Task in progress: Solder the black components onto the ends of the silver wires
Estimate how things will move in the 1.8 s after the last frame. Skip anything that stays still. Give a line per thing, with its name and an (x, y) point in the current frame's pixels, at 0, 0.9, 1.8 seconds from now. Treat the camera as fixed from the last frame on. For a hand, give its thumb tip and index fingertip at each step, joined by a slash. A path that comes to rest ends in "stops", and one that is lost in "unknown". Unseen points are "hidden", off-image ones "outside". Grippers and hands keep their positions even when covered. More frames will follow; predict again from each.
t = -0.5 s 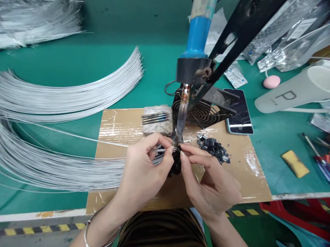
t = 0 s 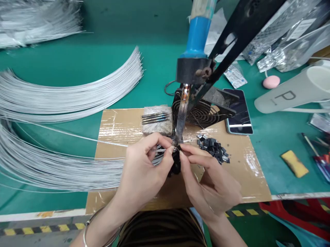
left hand: (171, 148)/(173, 153) (168, 149)/(171, 154) (115, 129)/(114, 121)
right hand: (182, 157)/(184, 160) (189, 158)/(193, 157) (268, 164)/(241, 156)

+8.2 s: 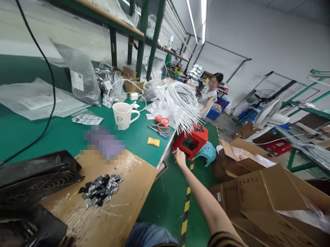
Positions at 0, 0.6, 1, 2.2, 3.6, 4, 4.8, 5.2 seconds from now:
right hand: (172, 151)/(174, 149) (174, 148)/(171, 154) (120, 185)/(115, 195) outside outside outside outside outside

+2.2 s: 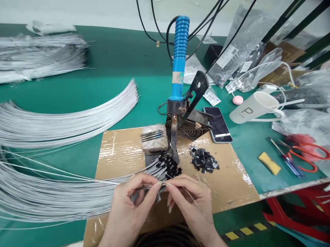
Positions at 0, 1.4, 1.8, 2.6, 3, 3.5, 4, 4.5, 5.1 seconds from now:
thin silver wires: (80, 178) (85, 177) (86, 178) stops
strand of solder wire: (192, 198) (190, 194) (190, 193) (189, 190) (192, 196) (193, 195) (194, 191) (193, 191) (188, 192)
left hand: (159, 182)/(159, 190) (161, 187)/(160, 198) (161, 185)/(162, 195) (158, 182)/(158, 188) (159, 183)/(159, 187) stops
right hand: (167, 186)/(162, 184) (169, 187)/(166, 195) (170, 184)/(166, 190) (172, 182)/(163, 182) (167, 183)/(163, 184) (168, 185)/(165, 189) (169, 182)/(166, 190) (169, 184)/(166, 189) (170, 183)/(166, 184)

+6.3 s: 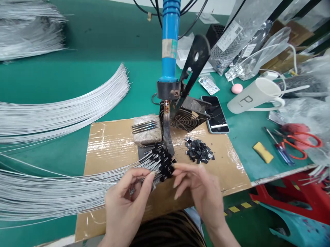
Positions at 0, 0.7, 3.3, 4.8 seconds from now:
thin silver wires: (75, 178) (76, 176) hidden (84, 169)
strand of solder wire: hidden (203, 165) (222, 181) (198, 184)
right hand: (198, 164)/(177, 165) (187, 143)/(187, 144) (202, 165)/(197, 163) (172, 172)/(167, 170)

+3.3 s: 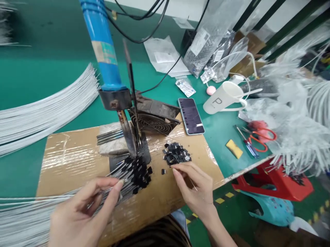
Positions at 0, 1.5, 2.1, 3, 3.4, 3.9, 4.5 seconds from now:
thin silver wires: hidden (14, 206) (19, 203) (23, 191) (23, 189) (25, 182) (24, 181)
small black component: hidden (134, 187) (134, 188) (133, 173) (135, 167) (136, 160) (135, 160)
strand of solder wire: (194, 186) (165, 197) (162, 195) (161, 191) (161, 194) (162, 184) (163, 186)
right hand: (177, 172)/(171, 170) (140, 186)/(135, 185) (138, 185)/(132, 184) (153, 179)/(152, 186) (149, 181)/(151, 188) (149, 173)/(151, 180) (149, 173)/(152, 180)

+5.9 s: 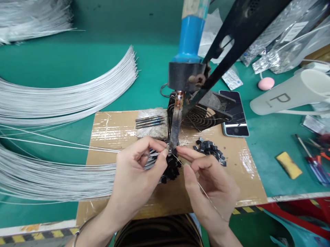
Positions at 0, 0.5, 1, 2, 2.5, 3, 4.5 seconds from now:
strand of solder wire: (203, 189) (203, 192) (203, 192) (200, 192) (199, 190) (199, 190) (197, 193)
right hand: (184, 168)/(189, 175) (183, 169)/(187, 175) (183, 169)/(187, 176) (181, 170)/(185, 176) (182, 169)/(185, 175) (182, 169)/(184, 175) (179, 170)/(182, 173)

